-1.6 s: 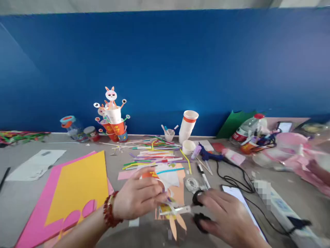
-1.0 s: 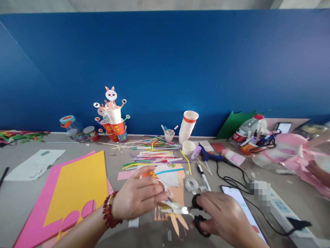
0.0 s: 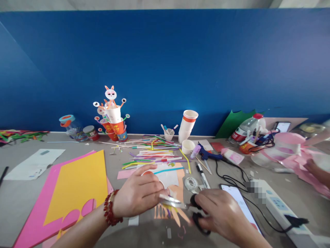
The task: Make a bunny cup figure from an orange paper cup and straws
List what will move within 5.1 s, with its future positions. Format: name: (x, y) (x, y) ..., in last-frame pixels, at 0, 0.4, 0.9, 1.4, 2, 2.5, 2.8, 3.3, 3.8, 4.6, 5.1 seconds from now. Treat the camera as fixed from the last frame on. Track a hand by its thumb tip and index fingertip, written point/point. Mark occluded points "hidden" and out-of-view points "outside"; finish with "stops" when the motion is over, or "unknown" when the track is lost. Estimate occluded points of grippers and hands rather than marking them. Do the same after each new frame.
orange paper cup bunny figure with purple straw arms: (153, 180) (153, 180) (151, 193) (158, 192) (158, 195) (161, 191) (164, 188) (161, 189) (160, 188) (161, 188) (167, 188)
black-handled scissors: (188, 207) (196, 196) (180, 205) (183, 206) (189, 209) stops
left hand: (163, 195)/(168, 195) (159, 192)/(166, 193) (151, 164)/(154, 159) (158, 164)/(159, 161) (157, 156)/(155, 162) (142, 156)/(151, 158) (147, 181)/(149, 181) (143, 172)/(148, 175) (148, 178)/(154, 166) (145, 172)/(150, 176) (149, 179)/(154, 184)
right hand: (198, 203)/(200, 210) (192, 203)/(198, 199) (191, 213)/(190, 209) (160, 206)/(163, 181) (159, 206)/(162, 185) (163, 203)/(162, 182) (166, 200)/(165, 182) (163, 199)/(164, 180) (162, 199)/(161, 182) (163, 198)/(161, 183) (173, 192)/(166, 179)

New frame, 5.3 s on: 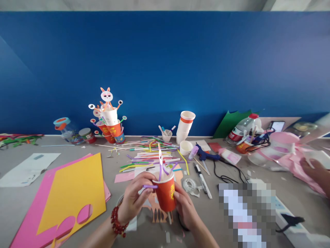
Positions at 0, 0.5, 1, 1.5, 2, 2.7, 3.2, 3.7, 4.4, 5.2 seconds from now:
orange paper cup bunny figure with purple straw arms: (165, 191) (166, 188) (168, 191) (167, 189) (167, 188) (171, 181) (174, 180) (175, 182) stops
blue hot glue gun: (204, 155) (204, 155) (202, 153) (203, 153) (219, 143) (211, 167) (200, 198) (200, 197) (200, 198) (201, 201)
left hand: (150, 188)/(155, 190) (148, 185)/(154, 187) (150, 187)/(155, 190) (149, 186)/(154, 190) (149, 183)/(153, 187) (161, 187)/(165, 184) (163, 190)/(168, 186) (165, 190)/(170, 188) stops
right hand: (174, 191)/(167, 181) (228, 174)/(227, 174) (213, 158)/(208, 153) (209, 154)/(206, 154) (219, 142)/(217, 150) unknown

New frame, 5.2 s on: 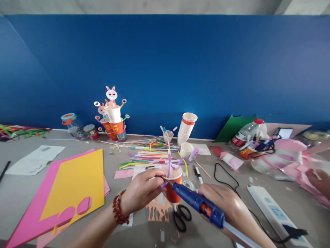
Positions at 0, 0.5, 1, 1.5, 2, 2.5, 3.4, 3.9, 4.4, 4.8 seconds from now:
orange paper cup bunny figure with purple straw arms: (172, 182) (172, 182) (172, 182) (172, 182) (172, 182) (173, 184) (171, 186) (171, 188) (168, 190) (166, 188)
blue hot glue gun: (196, 202) (195, 201) (195, 203) (196, 203) (198, 204) (196, 205) (213, 153) (206, 159) stops
left hand: (164, 187)/(167, 186) (163, 187)/(167, 186) (163, 187)/(167, 187) (163, 188)/(167, 187) (163, 188)/(166, 187) (164, 188)/(167, 188) (158, 188)/(163, 188) (157, 191)/(161, 190) (156, 191)/(160, 190) (155, 190)/(155, 182)
right hand: (201, 200)/(202, 202) (201, 199)/(202, 203) (201, 199)/(202, 204) (202, 201)/(202, 204) (203, 200)/(202, 203) (202, 199)/(202, 205) (217, 158)/(216, 154) (215, 162)/(212, 157) (165, 202)/(173, 170) (162, 197)/(168, 172)

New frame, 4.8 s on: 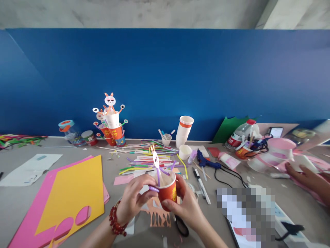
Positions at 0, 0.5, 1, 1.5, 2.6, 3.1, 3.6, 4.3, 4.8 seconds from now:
orange paper cup bunny figure with purple straw arms: (167, 191) (165, 186) (167, 185) (166, 189) (166, 183) (165, 182) (168, 179) (164, 184) (162, 187)
left hand: (156, 194)/(156, 186) (150, 188)/(154, 186) (151, 186)/(153, 185) (156, 191)/(159, 188) (158, 191)/(156, 173) (159, 195)/(158, 169) (152, 180)/(157, 170) (157, 187)/(162, 184) (155, 194)/(161, 192)
right hand: (163, 201)/(168, 175) (161, 196)/(166, 173) (164, 194)/(175, 172) (164, 191)/(161, 189) (166, 187)/(163, 190) (164, 189)/(163, 190) (167, 184)/(166, 185) (165, 186)/(165, 187) (162, 193)/(162, 193)

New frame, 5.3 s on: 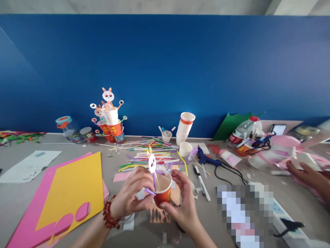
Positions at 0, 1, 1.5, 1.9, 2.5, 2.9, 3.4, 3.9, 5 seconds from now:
orange paper cup bunny figure with purple straw arms: (162, 188) (164, 193) (160, 212) (160, 209) (160, 204) (160, 203) (161, 199) (161, 188) (160, 187)
left hand: (151, 193)/(154, 192) (152, 198)/(153, 197) (143, 203)/(146, 199) (143, 200)/(146, 197) (148, 196)/(149, 195) (149, 194)/(152, 192) (150, 187)/(152, 183) (151, 177)/(151, 176) (151, 176)/(152, 174)
right hand: (163, 203)/(176, 174) (165, 210)/(174, 176) (185, 198)/(175, 180) (182, 194)/(167, 171) (173, 196)/(163, 177) (171, 203)/(163, 171) (169, 201)/(168, 166) (163, 193)/(172, 166) (158, 195)/(171, 168)

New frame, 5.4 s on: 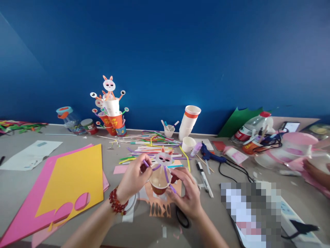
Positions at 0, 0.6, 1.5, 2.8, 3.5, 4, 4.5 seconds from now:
orange paper cup bunny figure with purple straw arms: (160, 180) (160, 181) (161, 180) (166, 183) (169, 188) (170, 193) (169, 193)
left hand: (150, 167)/(151, 167) (149, 167)/(151, 167) (149, 166)/(150, 165) (150, 167)/(149, 157) (154, 175)/(153, 160) (155, 180)/(159, 159) (154, 180)/(160, 160)
right hand: (169, 187)/(170, 170) (170, 188)/(168, 184) (158, 195)/(170, 165) (170, 193)/(171, 165) (176, 193)/(168, 168) (178, 197)/(167, 171) (177, 199)/(167, 168)

